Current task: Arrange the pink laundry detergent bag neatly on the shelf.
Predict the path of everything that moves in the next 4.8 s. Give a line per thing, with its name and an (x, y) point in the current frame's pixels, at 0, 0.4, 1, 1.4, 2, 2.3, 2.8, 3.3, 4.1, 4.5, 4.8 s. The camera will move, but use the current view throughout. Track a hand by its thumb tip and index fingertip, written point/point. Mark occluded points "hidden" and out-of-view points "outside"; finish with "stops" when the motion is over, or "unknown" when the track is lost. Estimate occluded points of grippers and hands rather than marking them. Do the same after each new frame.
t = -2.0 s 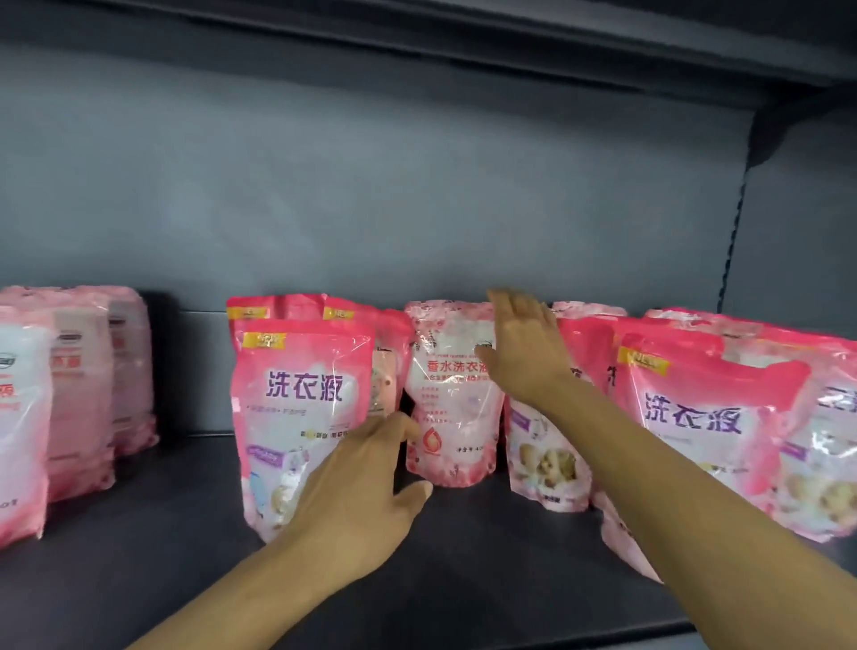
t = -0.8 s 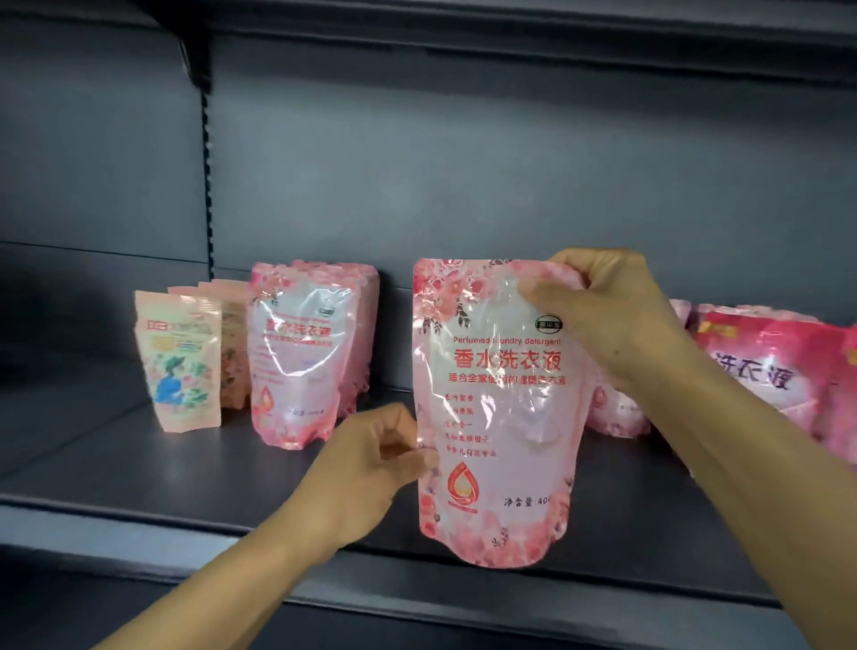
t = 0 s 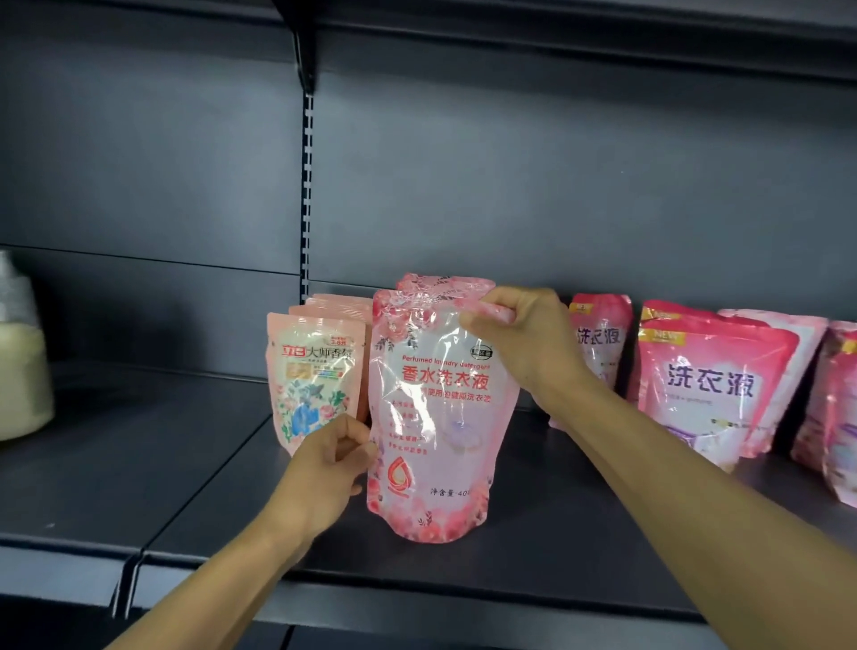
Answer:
bright pink baby detergent pouch: (707, 395) (707, 395) (707, 395) (707, 395) (707, 395) (705, 414) (760, 427) outside outside stops
small peach detergent pouch: (811, 386) (811, 386) (811, 386) (811, 386) (811, 386) (811, 386) (811, 386) (811, 386) (758, 413) (725, 412) (709, 408)
light pink floral detergent pouch: (795, 362) (795, 362) (795, 362) (795, 362) (795, 362) (795, 362) (795, 362) (795, 362) (774, 380) (741, 386) (753, 389)
left hand: (373, 443)/(373, 453) (441, 539)/(389, 426) (441, 527)/(396, 424) (437, 527)/(394, 421) (629, 506)/(634, 427) (694, 490)/(649, 407) (764, 487)/(717, 419) outside (716, 389)/(709, 323) (686, 384)/(687, 378) (669, 372)/(674, 373)
right hand: (459, 315)/(471, 331) (486, 393)/(490, 407) (502, 429)/(495, 453) (501, 431)/(493, 449) (744, 441)/(785, 418) (760, 405)/(779, 387) (809, 396)/(798, 409) outside (836, 365)/(826, 319) (787, 331)/(761, 319) (822, 318)/(792, 311)

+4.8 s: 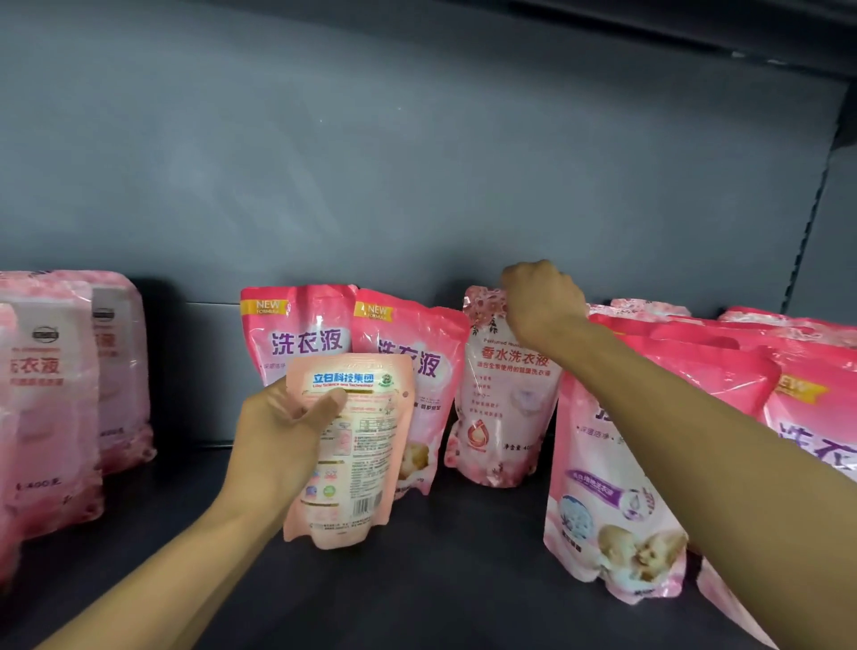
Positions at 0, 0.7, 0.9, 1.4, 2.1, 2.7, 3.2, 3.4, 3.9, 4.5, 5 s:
small peach detergent pouch: (348, 446) (240, 500) (169, 529) (134, 558) outside outside outside outside outside outside outside
light pink floral detergent pouch: (505, 389) (419, 439) (371, 441) (355, 454) (380, 444) stops
left hand: (342, 391)/(348, 391) (222, 418)/(241, 419) (148, 438)/(176, 443) (96, 453)/(142, 461) outside unknown
right hand: (542, 301)/(523, 294) (431, 307)/(418, 325) (382, 304)/(352, 317) (307, 345)/(298, 299) (157, 497)/(159, 562) outside outside outside outside outside outside

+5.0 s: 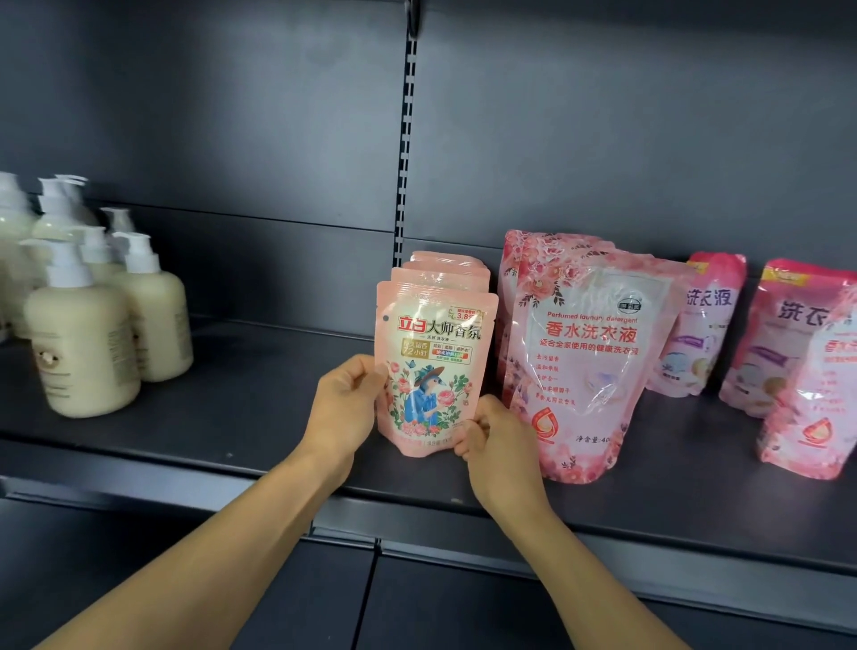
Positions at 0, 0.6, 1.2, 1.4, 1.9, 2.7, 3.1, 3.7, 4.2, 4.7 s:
light pink floral detergent pouch: (820, 389) (820, 389) (820, 389) (820, 389) (807, 379) outside outside (820, 361) (653, 324) (629, 322)
bright pink baby detergent pouch: (699, 326) (699, 326) (699, 326) (699, 326) (699, 326) (712, 321) (777, 328) (788, 319) (797, 311) (797, 311)
left hand: (377, 366)/(396, 382) (395, 390)/(365, 333) (705, 448)/(734, 403) (797, 443)/(814, 395) (831, 403)/(822, 363) (746, 388)/(690, 345) (827, 388)/(745, 350) (736, 338)/(697, 326) (677, 383)/(603, 330) (656, 381)/(588, 329)
right hand: (478, 420)/(465, 422) (467, 445)/(477, 400) (818, 457)/(826, 409) outside outside/(838, 327) outside outside outside (699, 285)/(694, 289) (693, 286)/(709, 318)

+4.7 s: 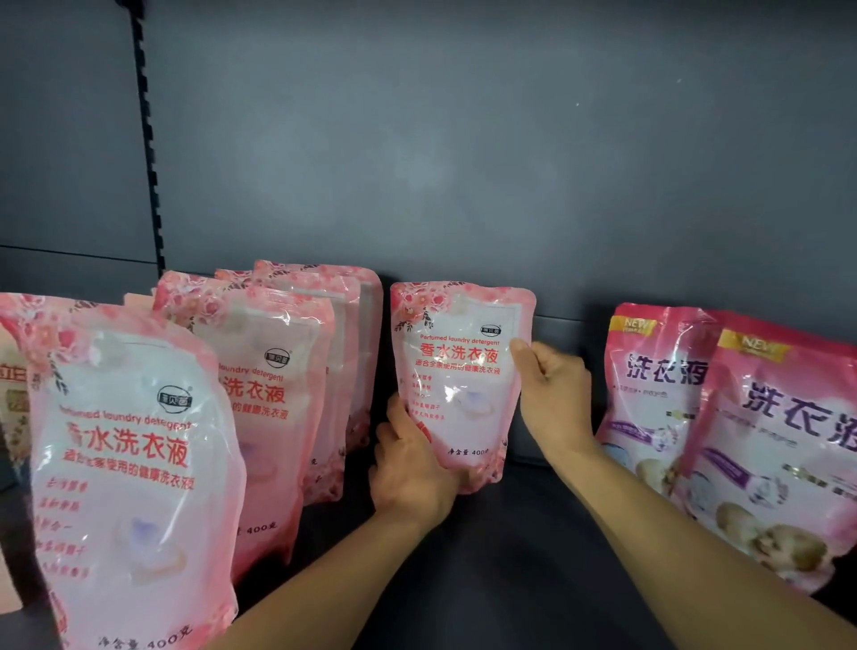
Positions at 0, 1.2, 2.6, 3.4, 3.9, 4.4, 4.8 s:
left hand: (479, 469)/(397, 392) (473, 466)/(411, 386) outside outside outside unknown
right hand: (514, 339)/(529, 385) (532, 372)/(553, 338) outside outside outside unknown

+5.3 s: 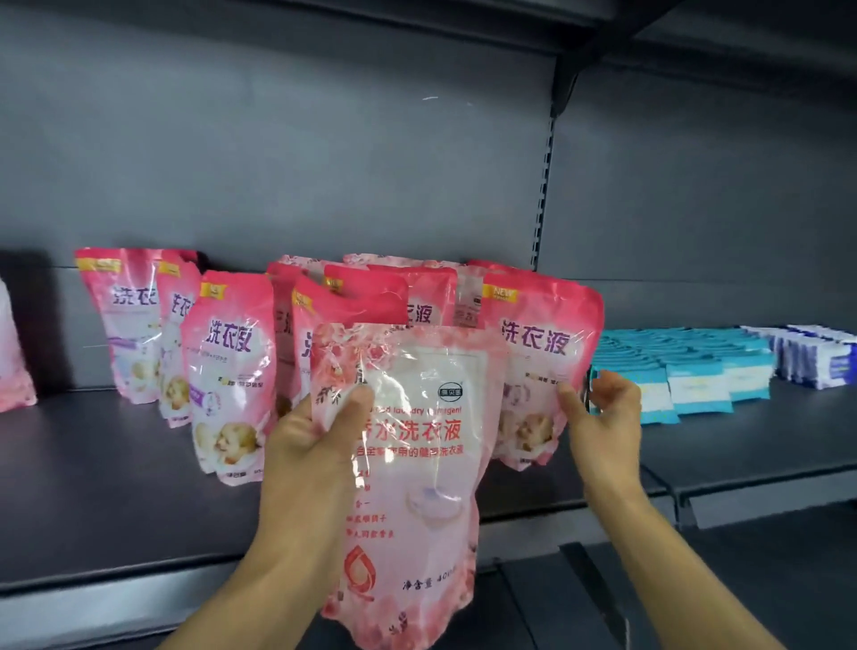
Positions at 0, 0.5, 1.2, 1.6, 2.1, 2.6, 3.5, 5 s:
light pink floral detergent pouch: (406, 476) (333, 487) (334, 501) (426, 481) (472, 484) (485, 507) outside outside
bright pink baby detergent pouch: (538, 369) (501, 371) (538, 331) (584, 318) (584, 318) (584, 318) (584, 318) hidden
light pink floral detergent pouch: (469, 295) (469, 295) (469, 295) (497, 336) (587, 364) (645, 377) hidden outside
left hand: (375, 379)/(387, 392) (291, 394)/(312, 404) (288, 404)/(305, 394) (376, 404)/(393, 411) (426, 408)/(438, 414) (432, 424)/(446, 431) outside outside
right hand: (558, 384)/(581, 374) (512, 356)/(506, 355) (503, 354)/(521, 336) (481, 326)/(482, 323) (558, 323)/(544, 332) (592, 350)/(576, 352) (299, 480)/(271, 473) outside

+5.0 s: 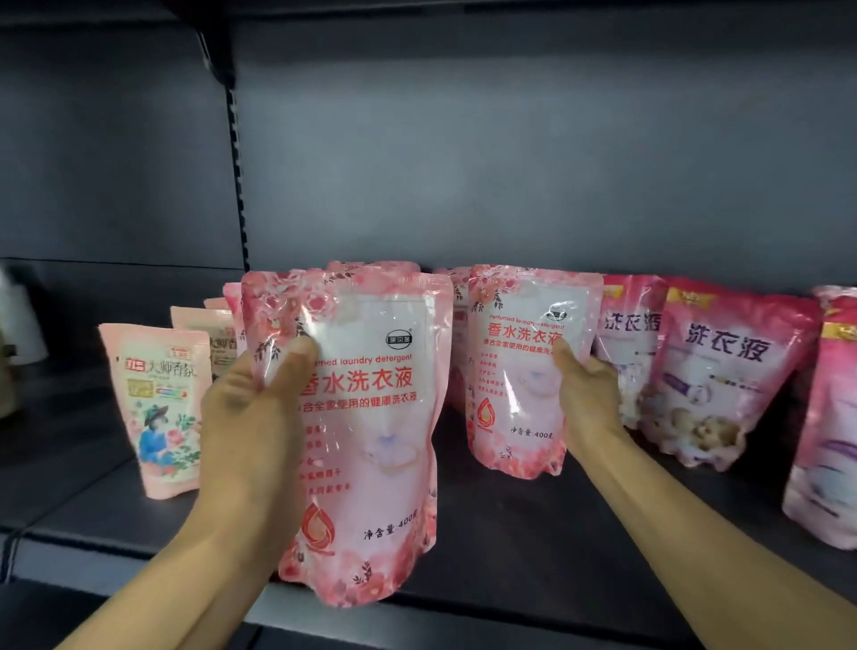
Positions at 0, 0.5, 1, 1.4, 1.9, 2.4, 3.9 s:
light pink floral detergent pouch: (355, 432) (335, 418) (327, 426) (332, 427) (351, 427) (496, 398) (472, 386)
light pink floral detergent pouch: (529, 369) (486, 357) (482, 360) (488, 361) (485, 358) hidden (520, 358)
left hand: (315, 335)/(327, 356) (291, 325)/(312, 340) (287, 338)/(306, 351) (290, 334)/(310, 342) (303, 334)/(320, 339) (460, 315)/(472, 337) (444, 323)/(460, 322)
right hand: (553, 338)/(541, 341) (508, 333)/(496, 337) (482, 423)/(484, 397) (487, 421)/(485, 396) (479, 421)/(482, 389) (585, 358)/(537, 372) (521, 369)/(515, 379)

